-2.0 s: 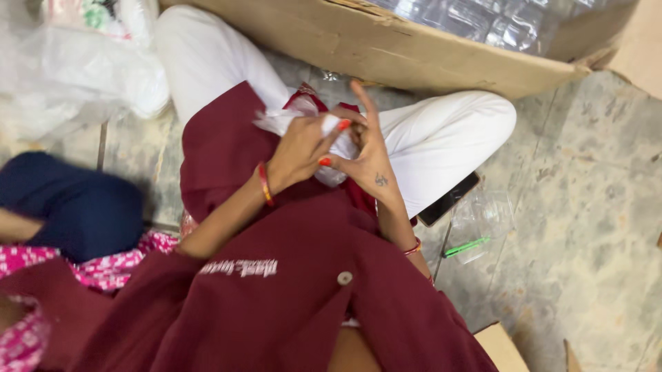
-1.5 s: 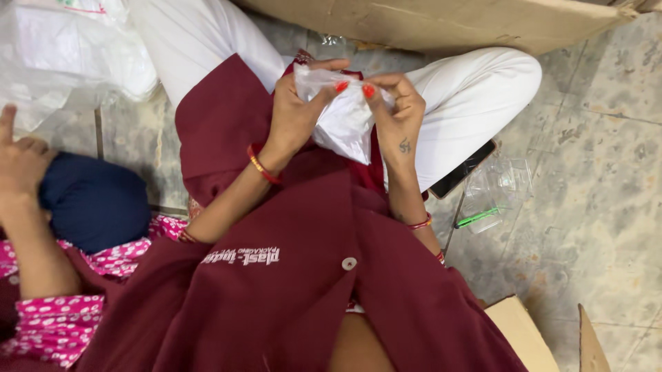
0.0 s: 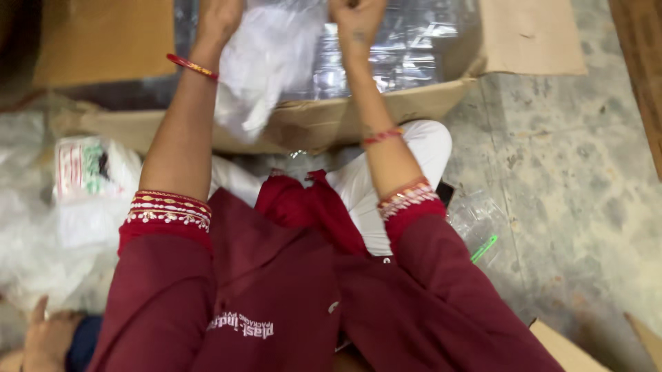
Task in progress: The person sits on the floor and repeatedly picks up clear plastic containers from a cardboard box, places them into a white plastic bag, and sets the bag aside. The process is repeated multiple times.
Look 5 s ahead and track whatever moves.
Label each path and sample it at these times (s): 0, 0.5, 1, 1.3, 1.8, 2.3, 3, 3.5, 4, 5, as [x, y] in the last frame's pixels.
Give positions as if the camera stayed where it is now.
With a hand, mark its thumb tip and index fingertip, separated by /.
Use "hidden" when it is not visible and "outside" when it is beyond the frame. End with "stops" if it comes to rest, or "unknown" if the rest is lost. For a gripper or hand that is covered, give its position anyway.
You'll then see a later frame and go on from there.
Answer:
thin white plastic bag: [267, 62] [280, 115] [258, 241] [249, 220] [284, 227] [140, 280] [50, 282] [81, 275] [46, 268] [66, 271]
clear plastic container: hidden [272, 73] [251, 243] [271, 248] [281, 241] [126, 277] [24, 275] [69, 273] hidden hidden
right hand: outside [321, 58]/[307, 52] [283, 178]/[262, 188] [304, 181]/[291, 201] [367, 146]/[354, 174] [440, 164]/[377, 143] [383, 173]/[372, 151] [358, 165]/[357, 156] [343, 175]/[339, 168] [304, 211]/[305, 187]

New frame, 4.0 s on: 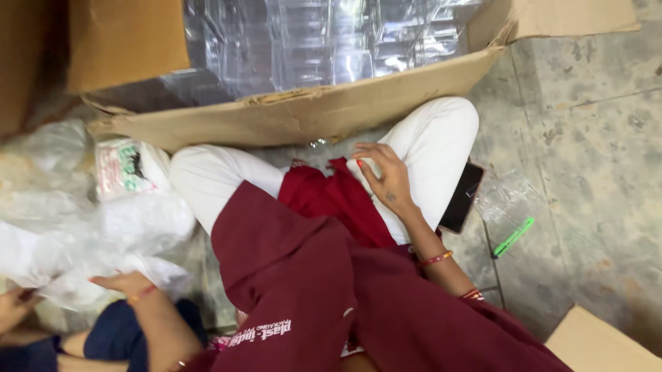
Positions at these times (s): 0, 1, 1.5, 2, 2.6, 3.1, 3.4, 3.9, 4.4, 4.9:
thin white plastic bag: [98, 263] [112, 266] stops
thin white plastic bag: hidden [322, 205] [315, 206] [310, 201] [308, 138] [287, 57] [281, 57] [242, 237] [256, 250] [284, 226]
clear plastic container: hidden hidden hidden hidden hidden hidden [290, 31] [251, 186] [269, 189] [291, 228]
left hand: [71, 272]/[85, 251] [310, 161]/[319, 146] [318, 165]/[321, 154] [307, 158]/[314, 162] [277, 103]/[288, 100] [264, 22]/outside [267, 31]/[263, 8] [227, 181]/[230, 157] [244, 209]/[256, 192] [216, 165]/[236, 162]
right hand: [361, 164]/[356, 157] [324, 201]/[323, 177] [339, 171]/[337, 172] [340, 163]/[336, 164] [386, 74]/[384, 45] [334, 17]/[336, 22] [336, 25]/[321, 2] [291, 180]/[284, 181] [312, 189]/[322, 159] [313, 187]/[301, 189]

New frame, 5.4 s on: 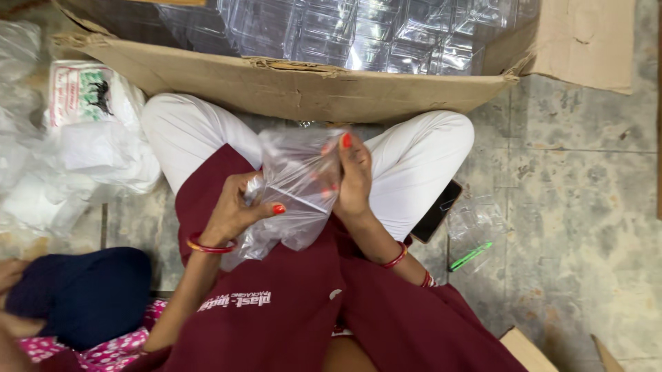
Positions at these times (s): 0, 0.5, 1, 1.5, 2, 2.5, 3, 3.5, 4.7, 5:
thin white plastic bag: [295, 188] [191, 193] [14, 299] [37, 218] [38, 203] stops
thin white plastic bag: hidden hidden hidden hidden hidden [267, 167] [305, 161] [307, 163] [315, 166] [315, 168]
clear plastic container: [295, 202] [196, 176] [51, 239] hidden hidden hidden hidden hidden hidden hidden
left hand: [282, 209]/[283, 193] [211, 189]/[215, 187] [54, 213]/[56, 211] [32, 162]/[20, 168] [93, 165]/[77, 164] [314, 136]/[310, 112] [309, 139]/[304, 101] [302, 125]/[306, 124] [299, 126]/[303, 139] [292, 121]/[302, 128]
right hand: [348, 141]/[331, 146] [415, 82]/[452, 42] [378, 84]/[396, 56] [373, 84]/[394, 61] [376, 93]/[389, 72] [307, 154]/[321, 103] [326, 139]/[325, 144] [340, 138]/[334, 135] [345, 139]/[333, 146] [341, 145]/[328, 149]

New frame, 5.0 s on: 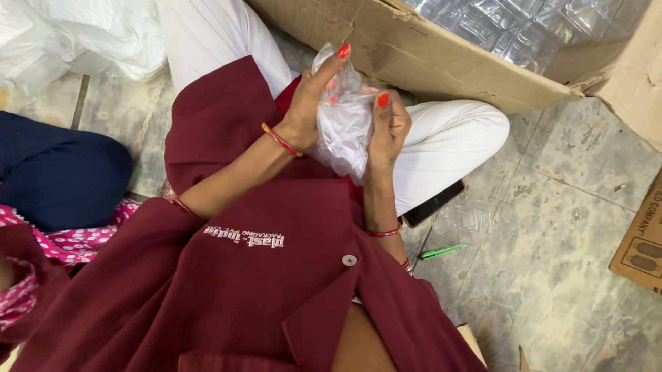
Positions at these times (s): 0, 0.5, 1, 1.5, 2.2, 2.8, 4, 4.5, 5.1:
thin white plastic bag: [343, 116] [406, 79] outside outside outside [342, 90] [320, 141] [245, 75] [20, 24]
clear plastic container: hidden hidden hidden hidden outside [387, 63] [310, 168] [241, 94] [1, 13]
left hand: [340, 53]/[346, 66] [377, 7]/[390, 15] outside outside outside [320, 47]/[328, 58] [285, 158]/[293, 144] [233, 84]/[261, 77] outside
right hand: [382, 101]/[363, 99] [494, 61]/[508, 22] outside outside [430, 5]/outside [430, 58]/[437, 47] [424, 104]/[410, 102] [504, 14]/[487, 33] [479, 49]/[472, 46]

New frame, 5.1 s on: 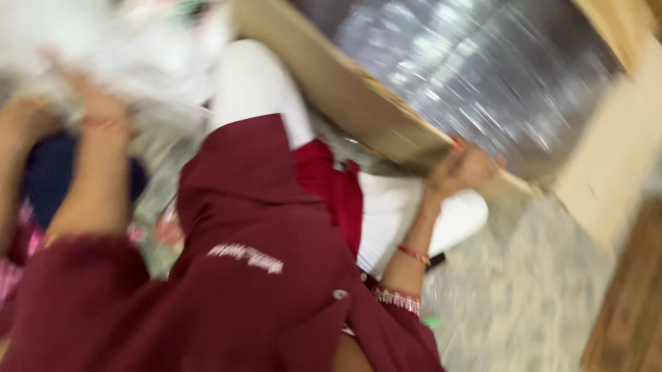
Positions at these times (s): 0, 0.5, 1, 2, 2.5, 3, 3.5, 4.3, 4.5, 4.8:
thin white plastic bag: [93, 52] [141, 75] [125, 69] [78, 52] stops
thin white plastic bag: hidden hidden [351, 188] [346, 194] [346, 196] [387, 179] [440, 34] [462, 140] [356, 173] [344, 190]
clear plastic container: hidden hidden hidden hidden hidden hidden [468, 10] [378, 89] [326, 124] [316, 161]
left hand: [63, 44]/[74, 35] [82, 80]/[98, 65] [332, 155]/[340, 139] [326, 150]/[329, 146] [321, 149]/[316, 151] [348, 113]/[359, 110] outside [336, 45]/[367, 36] [287, 83]/[311, 88] [276, 127]/[277, 142]
right hand: [459, 144]/[453, 142] [450, 146]/[446, 140] [438, 177]/[433, 157] [341, 177]/[342, 169] [344, 177]/[340, 176] [438, 166]/[432, 152] outside [419, 118]/[414, 92] [364, 151]/[356, 134] [361, 166]/[355, 164]

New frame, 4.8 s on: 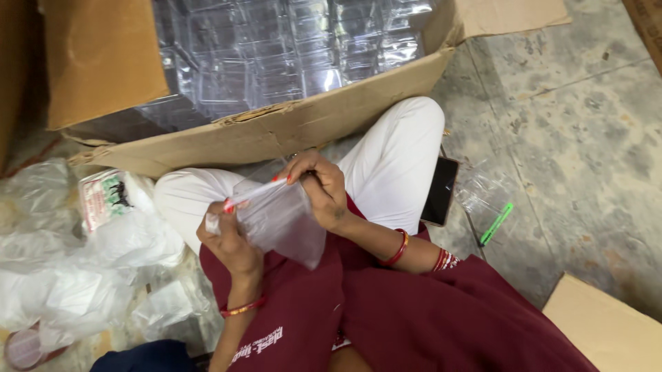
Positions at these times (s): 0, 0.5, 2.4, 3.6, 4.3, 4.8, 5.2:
thin white plastic bag: [277, 219] [293, 233] [140, 254] [64, 307] stops
thin white plastic bag: hidden hidden hidden [286, 190] [255, 101] [230, 112] [232, 132]
clear plastic container: [267, 207] [290, 224] hidden [56, 316] stops
left hand: [229, 210]/[240, 218] [249, 204]/[258, 219] [80, 284]/[97, 265] [291, 166]/[295, 165] [232, 80]/[226, 78] [219, 66]/[209, 70] [218, 105]/[208, 108]
right hand: [302, 175]/[293, 181] [311, 185]/[295, 179] [361, 77]/[356, 71] [319, 165]/[318, 165] [304, 72]/[300, 32] [275, 84]/[250, 64] [274, 109]/[247, 94]

